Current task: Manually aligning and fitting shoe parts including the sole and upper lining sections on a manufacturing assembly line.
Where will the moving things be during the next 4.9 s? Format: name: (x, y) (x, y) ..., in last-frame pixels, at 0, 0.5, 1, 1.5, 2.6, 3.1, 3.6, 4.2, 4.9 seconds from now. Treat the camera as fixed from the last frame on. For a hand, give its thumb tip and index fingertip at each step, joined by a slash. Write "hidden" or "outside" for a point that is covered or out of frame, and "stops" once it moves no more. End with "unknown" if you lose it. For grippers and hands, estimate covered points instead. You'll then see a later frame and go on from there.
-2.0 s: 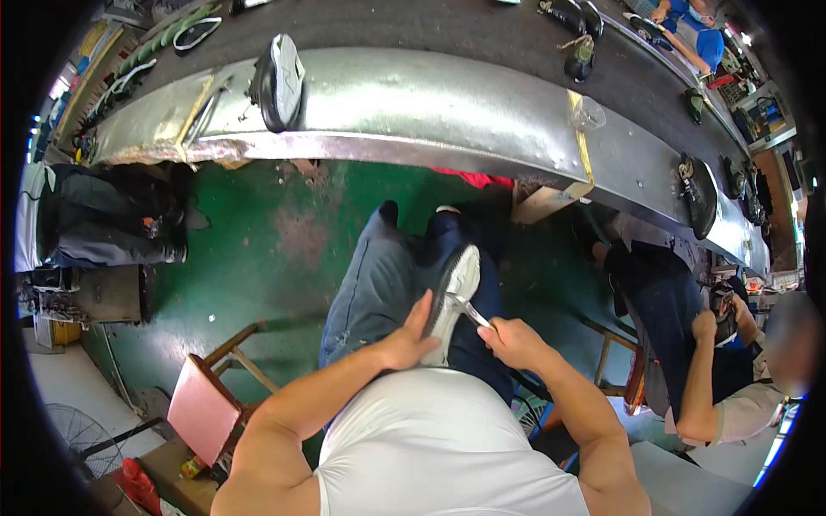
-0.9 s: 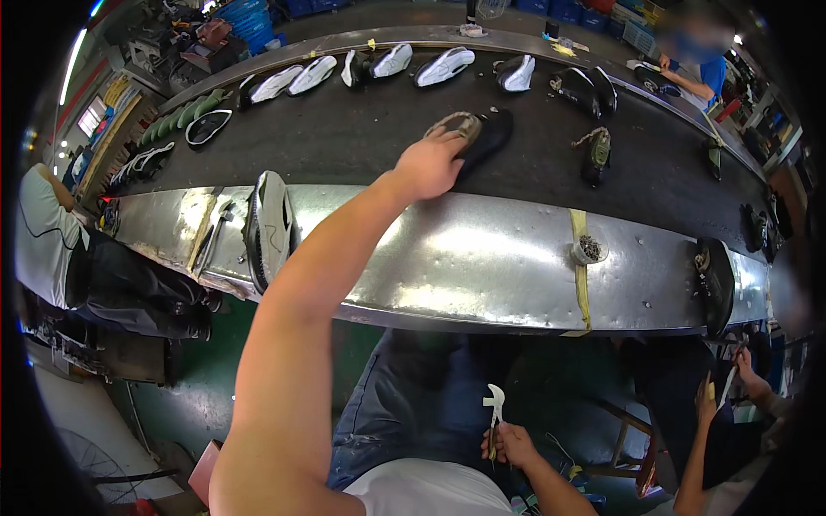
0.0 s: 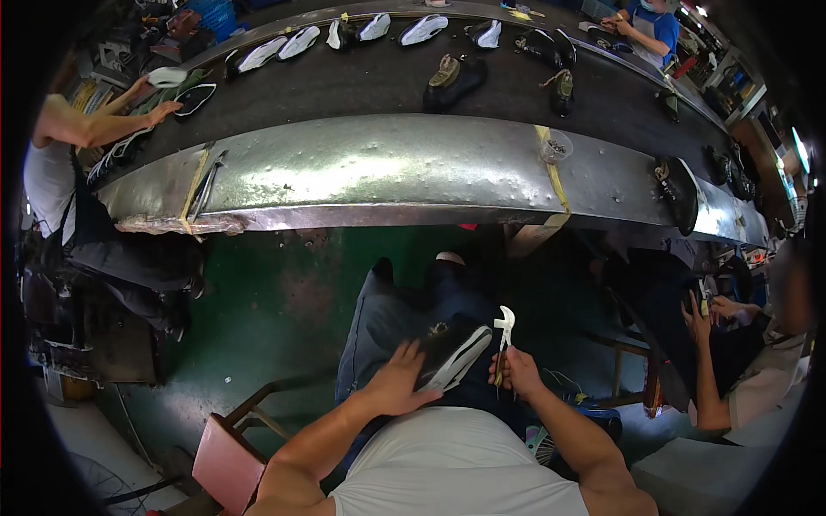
metal lasting pliers: (503, 341) (498, 352) (441, 355) (424, 344) (426, 335) (426, 338) (419, 346) (419, 304) (431, 335)
black and olive shoe with white insole: (452, 357) (426, 343) (398, 359) (392, 358) (399, 353) (396, 357) (399, 357) (396, 352) (402, 349)
left hand: (435, 396)/(425, 350) (443, 316)/(432, 275) (394, 335)/(389, 300) (381, 322)/(374, 294) (382, 317)/(384, 291) (380, 322)/(384, 297) (390, 309)/(391, 293) (389, 324)/(390, 295) (380, 364)/(384, 357)
right hand: (510, 345)/(495, 358) (496, 383)/(492, 367) (449, 376)/(439, 381) (429, 363)/(423, 371) (430, 352)/(435, 362) (431, 363)/(431, 361) (447, 372)/(447, 360) (421, 330)/(429, 329) (412, 366)/(434, 356)

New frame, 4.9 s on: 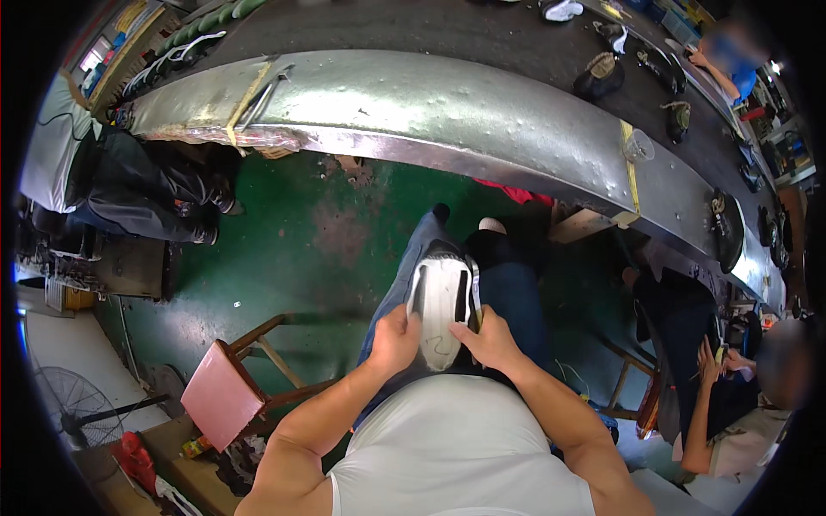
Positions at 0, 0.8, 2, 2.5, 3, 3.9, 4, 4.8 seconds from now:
metal lasting pliers: (476, 299) (508, 335) (532, 285) (501, 324) (543, 331) (527, 328) (524, 329) (531, 333)
black and olive shoe with white insole: (441, 307) (488, 310) (489, 306) (490, 310) (514, 289) (503, 311) stops
left hand: (416, 318)/(421, 311) (465, 340)/(472, 295) (483, 316)/(496, 288) (470, 337)/(460, 298) (526, 276)/(513, 237) (481, 322)/(482, 318) (482, 322)/(483, 318) (489, 331)/(483, 281)
right hand: (451, 327)/(471, 321) (521, 359)/(524, 333) (528, 315)/(529, 319) (504, 337)/(511, 338) (540, 341)/(529, 345) (545, 352)/(548, 350) (544, 353)/(548, 352) (540, 344)/(540, 319)

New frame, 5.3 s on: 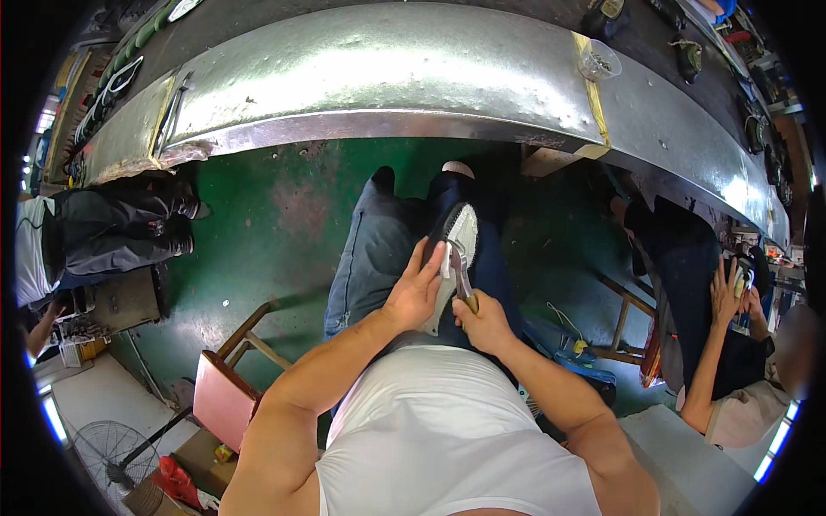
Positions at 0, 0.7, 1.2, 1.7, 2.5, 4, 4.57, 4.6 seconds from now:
metal lasting pliers: (463, 284) (472, 234) (485, 271) (516, 296) (661, 123) (647, 130) (599, 171) (577, 181)
black and olive shoe with white insole: (450, 264) (451, 273) (449, 271) (417, 188) outside (593, 3) stops
black and olive shoe with white insole: hidden hidden hidden outside outside outside (304, 59) (301, 59)
black and olive shoe with white insole: hidden hidden hidden outside outside outside (232, 69) (232, 69)
left hand: (437, 279)/(441, 241) (444, 283)/(461, 253) (444, 293)/(423, 243) (375, 177)/(436, 183) outside/(531, 13) outside (325, 45)/(308, 11) (332, 41)/(318, 12)
right hand: (456, 302)/(460, 309) (478, 260)/(496, 268) (491, 294)/(496, 302) (515, 303)/(508, 313) (660, 134)/(675, 132) (647, 149)/(664, 141) (591, 187)/(608, 175) (571, 203)/(586, 191)

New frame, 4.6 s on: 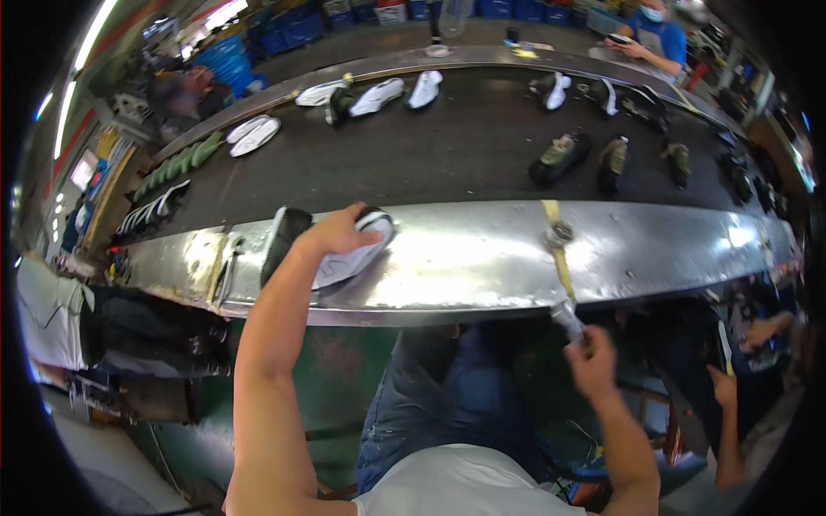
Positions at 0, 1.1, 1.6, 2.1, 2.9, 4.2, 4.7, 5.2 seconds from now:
metal lasting pliers: (574, 329) (453, 435) (470, 424) (466, 413) (500, 464) (506, 403) (493, 451) (480, 447)
black and olive shoe with white insole: (348, 250) (423, 436) (434, 431) (437, 429) (448, 449) (477, 428) (485, 426) (472, 420)
left hand: (373, 238)/(357, 204) (420, 417)/(419, 389) (433, 404)/(437, 384) (425, 403)/(436, 381) (455, 461)/(433, 411) (458, 437)/(465, 412) (465, 462)/(463, 420) (442, 421)/(451, 414)
right hand: (570, 348)/(583, 335) (462, 454)/(453, 453) (472, 442)/(468, 440) (465, 426)/(468, 417) (507, 471)/(495, 452) (494, 425)/(500, 416) (512, 465)/(507, 445) (493, 460)/(498, 451)

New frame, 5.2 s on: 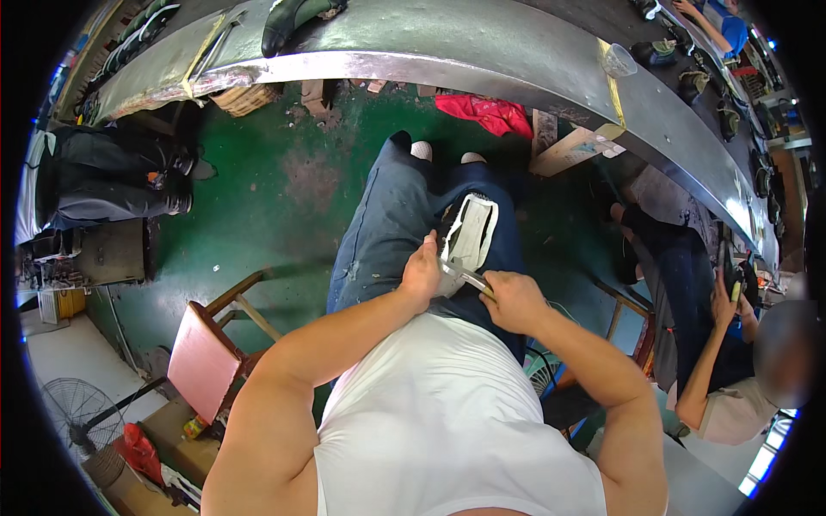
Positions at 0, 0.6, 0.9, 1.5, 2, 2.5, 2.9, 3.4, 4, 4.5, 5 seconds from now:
metal lasting pliers: (471, 279) (494, 252) (512, 263) (495, 246) (477, 271) (499, 277) (523, 275) (496, 272) (488, 274) (489, 263) (504, 234)
black and olive shoe with white insole: (466, 243) (476, 239) (476, 243) (466, 249) (469, 251) (474, 238) (457, 234) (483, 252) (472, 248) (475, 245) (476, 254)
left hand: (429, 238)/(437, 238) (458, 258)/(455, 225) (459, 264)/(473, 233) (448, 273)/(439, 242) (449, 289)/(440, 241) (447, 283)/(443, 230) (482, 204)/(473, 191) (456, 271)/(457, 264) (462, 254)/(458, 225) (461, 249)/(467, 213) (462, 267)/(478, 235)
right hand: (486, 298)/(491, 288) (508, 272)/(510, 261) (522, 284)/(526, 278) (500, 266)/(507, 273) (486, 294)/(491, 295) (502, 296)/(502, 300) (519, 302)/(514, 291) (510, 297)/(515, 289) (496, 295)/(501, 287) (485, 283)/(481, 283) (508, 246)/(510, 265)

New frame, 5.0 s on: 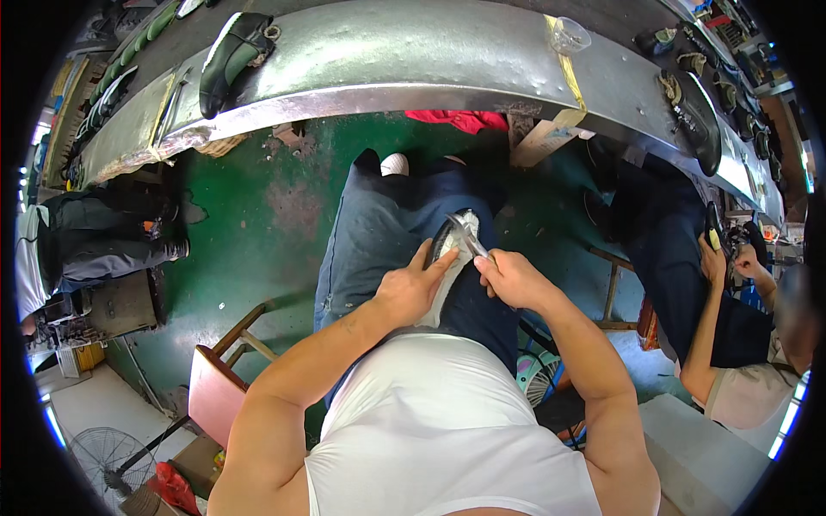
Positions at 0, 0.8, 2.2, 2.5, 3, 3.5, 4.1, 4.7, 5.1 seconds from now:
metal lasting pliers: (474, 244) (483, 268) (486, 256) (502, 256) (508, 260) (448, 285) (443, 270) (450, 263) (451, 257)
black and olive shoe with white insole: (450, 267) (433, 257) outside stops
black and olive shoe with white insole: (234, 61) (234, 61) (253, 81) (417, 259) (430, 268) (403, 270) (407, 269) (415, 269) (421, 268)
left hand: (437, 282)/(450, 248) (414, 282)/(409, 244) (238, 146)/(231, 117) (403, 308)/(387, 245) (473, 239)/(469, 216) (403, 258)/(390, 204) (401, 240)/(402, 211) (408, 229)/(408, 206) (415, 228)/(415, 207)
right hand: (478, 257)/(486, 275) (483, 288)/(480, 292) (492, 264)/(477, 280) (507, 261)/(488, 273) (506, 272)/(494, 276) (453, 324)/(445, 306) (448, 295)/(443, 296) (449, 287)/(444, 285) (452, 275)/(449, 286)

